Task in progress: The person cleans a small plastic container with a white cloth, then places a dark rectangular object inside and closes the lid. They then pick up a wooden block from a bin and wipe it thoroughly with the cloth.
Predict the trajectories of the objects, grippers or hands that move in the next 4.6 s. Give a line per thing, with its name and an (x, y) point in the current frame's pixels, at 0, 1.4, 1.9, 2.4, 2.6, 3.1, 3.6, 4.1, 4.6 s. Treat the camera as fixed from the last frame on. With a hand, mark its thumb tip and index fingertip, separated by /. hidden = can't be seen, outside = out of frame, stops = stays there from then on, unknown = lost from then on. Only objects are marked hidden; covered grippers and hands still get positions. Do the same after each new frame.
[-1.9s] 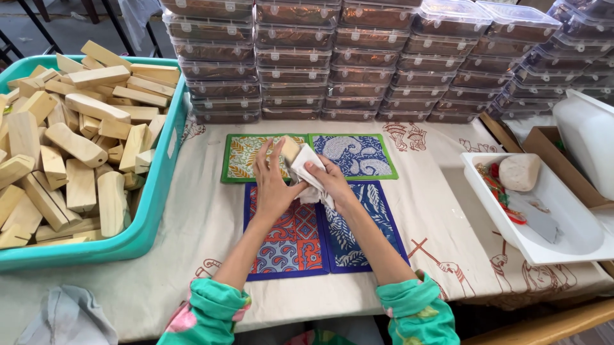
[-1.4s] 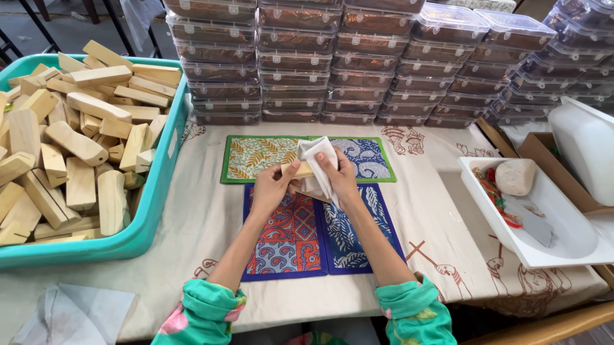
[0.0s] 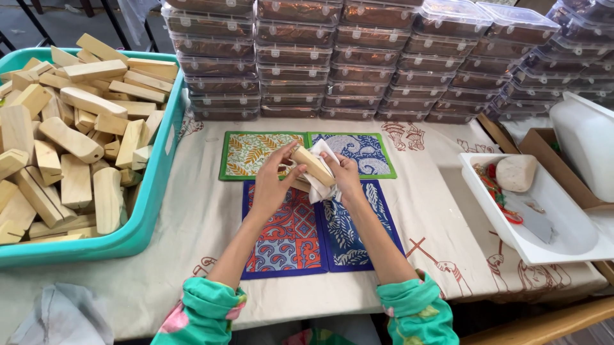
white cloth: (323, 171) (313, 161) (291, 179) (337, 153) (326, 156) (341, 143) (305, 170) (309, 166) (336, 153)
pale wooden block: (313, 166) (304, 159) (260, 140) (305, 186) (311, 192) stops
pale wooden block: (298, 184) (298, 184) (317, 175) (332, 168) (318, 170) (281, 154) (298, 167) (307, 156) (322, 161)
left hand: (307, 167)/(296, 143) (320, 192)/(285, 139) (285, 154)/(224, 129) (312, 211)/(290, 158) (322, 206)/(291, 144) (309, 171)/(261, 136) (315, 195)/(295, 148) (318, 195)/(298, 143) (305, 169)/(288, 136)
right hand: (323, 153)/(317, 154) (320, 153)/(313, 154) (294, 190)/(289, 171) (337, 152)/(333, 147) (326, 157)/(320, 152) (349, 141)/(349, 129) (304, 160)/(303, 140) (315, 154)/(308, 148) (341, 144)/(334, 146)

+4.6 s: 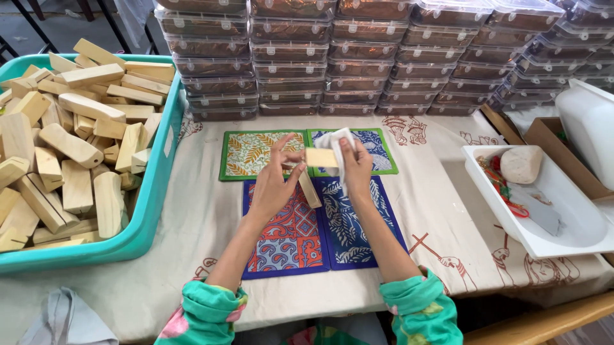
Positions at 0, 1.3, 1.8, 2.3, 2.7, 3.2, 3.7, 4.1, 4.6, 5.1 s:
white cloth: (337, 149) (326, 145) (325, 158) (319, 155) (325, 146) (324, 161) (310, 172) (311, 167) (350, 156) (356, 142)
pale wooden block: (309, 188) (309, 188) (309, 188) (309, 188) (309, 188) (308, 188) (302, 178) (301, 172) (334, 177) (342, 169)
pale wooden block: (321, 157) (337, 174) (299, 150) (311, 161) (310, 155) (323, 180) (324, 185) (324, 190) (324, 197) (324, 197)
left hand: (305, 166)/(287, 133) (334, 197)/(324, 166) (313, 174)/(277, 129) (327, 184)/(296, 138) (319, 180)/(284, 134) (326, 217)/(303, 163) (320, 199)/(305, 160) (317, 190)/(292, 144) (327, 185)/(324, 168) (329, 197)/(330, 174)
right hand: (342, 140)/(335, 142) (339, 141)/(334, 137) (323, 147)/(316, 147) (327, 148)/(323, 142) (327, 146)/(322, 146) (323, 159)/(327, 154) (306, 163)/(307, 150) (305, 167)/(306, 154) (357, 136)/(351, 154) (380, 140)/(358, 138)

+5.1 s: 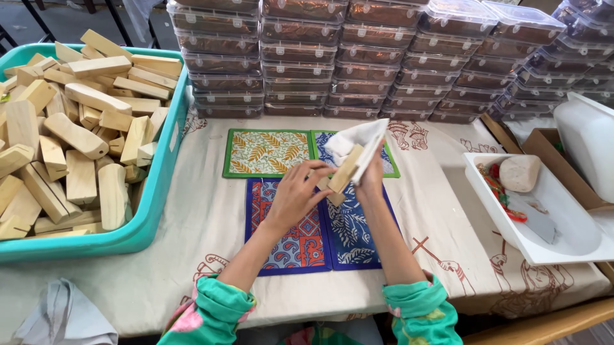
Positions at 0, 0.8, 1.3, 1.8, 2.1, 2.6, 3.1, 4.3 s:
white cloth: (359, 144) (356, 148) (329, 156) (329, 159) (344, 151) (252, 138) (173, 187) (189, 177)
pale wooden block: (345, 169) (341, 176) (328, 177) (318, 173) (326, 177) stops
pale wooden block: (333, 194) (333, 194) (333, 194) (333, 194) (333, 194) (333, 194) (333, 194) (322, 184)
left hand: (332, 196)/(334, 173) (327, 183)/(322, 151) (330, 196)/(316, 152) (328, 205)/(307, 154) (325, 185)/(307, 151) (253, 141)/(236, 134) (199, 166)/(199, 156) (330, 205)/(306, 159)
right hand: (383, 142)/(360, 139) (365, 139)/(355, 141) (339, 143)/(333, 133) (329, 153)/(330, 139) (352, 144)/(360, 136) (327, 149)/(314, 144) (330, 155)/(332, 146) (324, 169)/(325, 159)

